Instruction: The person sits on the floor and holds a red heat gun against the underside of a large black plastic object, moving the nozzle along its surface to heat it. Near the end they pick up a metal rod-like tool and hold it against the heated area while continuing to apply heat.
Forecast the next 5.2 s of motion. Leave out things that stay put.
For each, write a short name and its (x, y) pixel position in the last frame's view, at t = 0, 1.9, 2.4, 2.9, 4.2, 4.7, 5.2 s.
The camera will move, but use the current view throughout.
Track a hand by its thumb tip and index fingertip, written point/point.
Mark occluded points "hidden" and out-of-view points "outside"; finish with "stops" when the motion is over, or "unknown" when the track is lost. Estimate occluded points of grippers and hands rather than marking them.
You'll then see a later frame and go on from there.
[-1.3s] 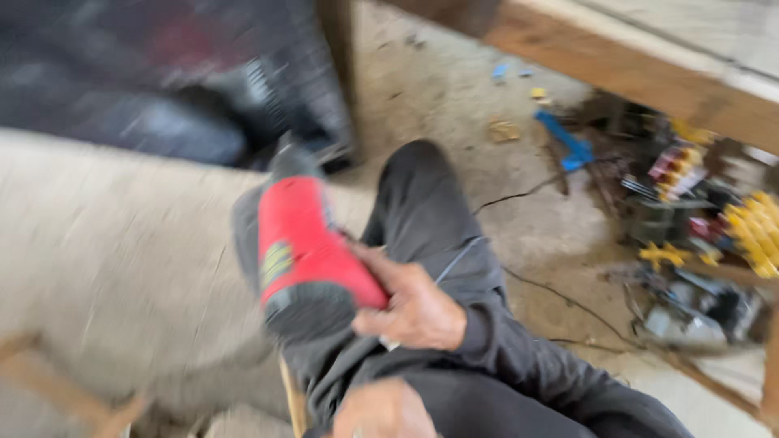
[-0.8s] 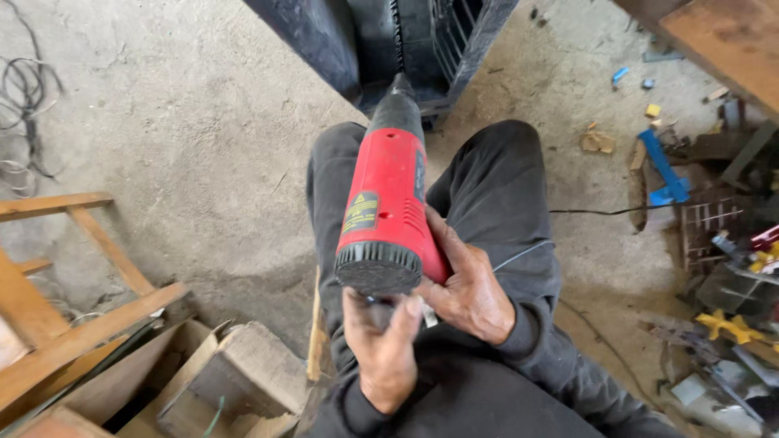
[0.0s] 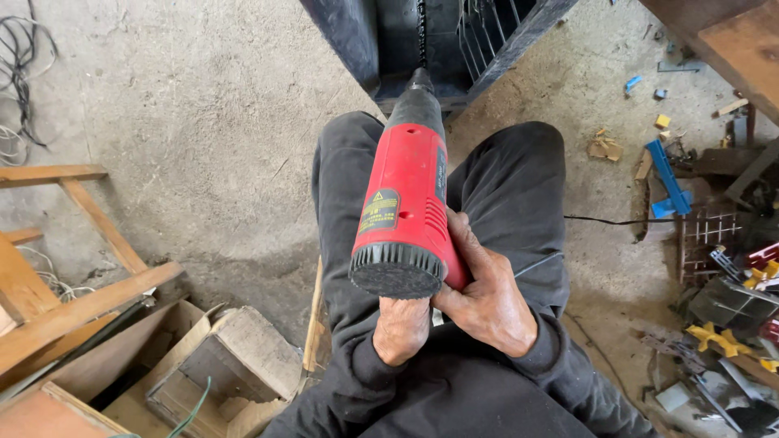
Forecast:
red heat gun: (407, 195) (333, 160) (332, 156) (362, 162) (395, 192) stops
green-handled soldering iron: hidden outside outside outside (487, 125) (493, 107) (488, 99)
left hand: (430, 273)/(429, 243) (362, 228)/(378, 191) (351, 227)/(363, 190) (408, 216)/(423, 211) (415, 268)/(413, 238) (410, 279)/(418, 246) (410, 271)/(419, 239)
right hand: (422, 284)/(442, 206) outside outside outside (498, 188)/(515, 124) (510, 161)/(522, 96) (512, 164)/(513, 85)

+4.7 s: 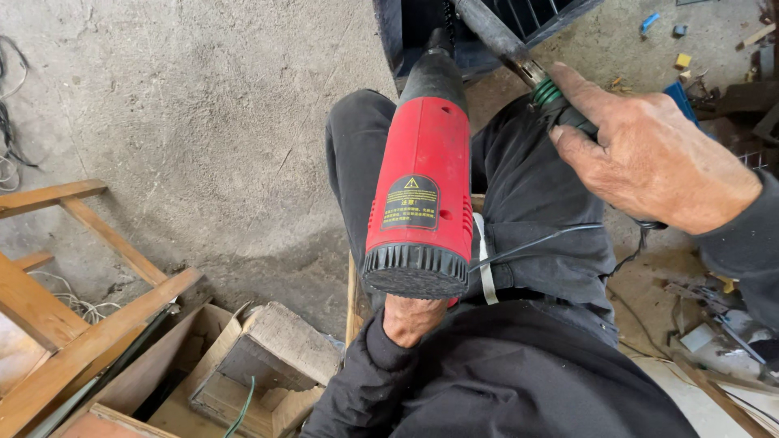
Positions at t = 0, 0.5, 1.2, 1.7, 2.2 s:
green-handled soldering iron: (536, 80) (534, 73) (531, 80) (535, 87) (533, 103)
right hand: (561, 138)/(568, 64) (568, 143)/(562, 53) (574, 153)/(563, 65) (573, 155)/(562, 71) (565, 171)/(560, 89)

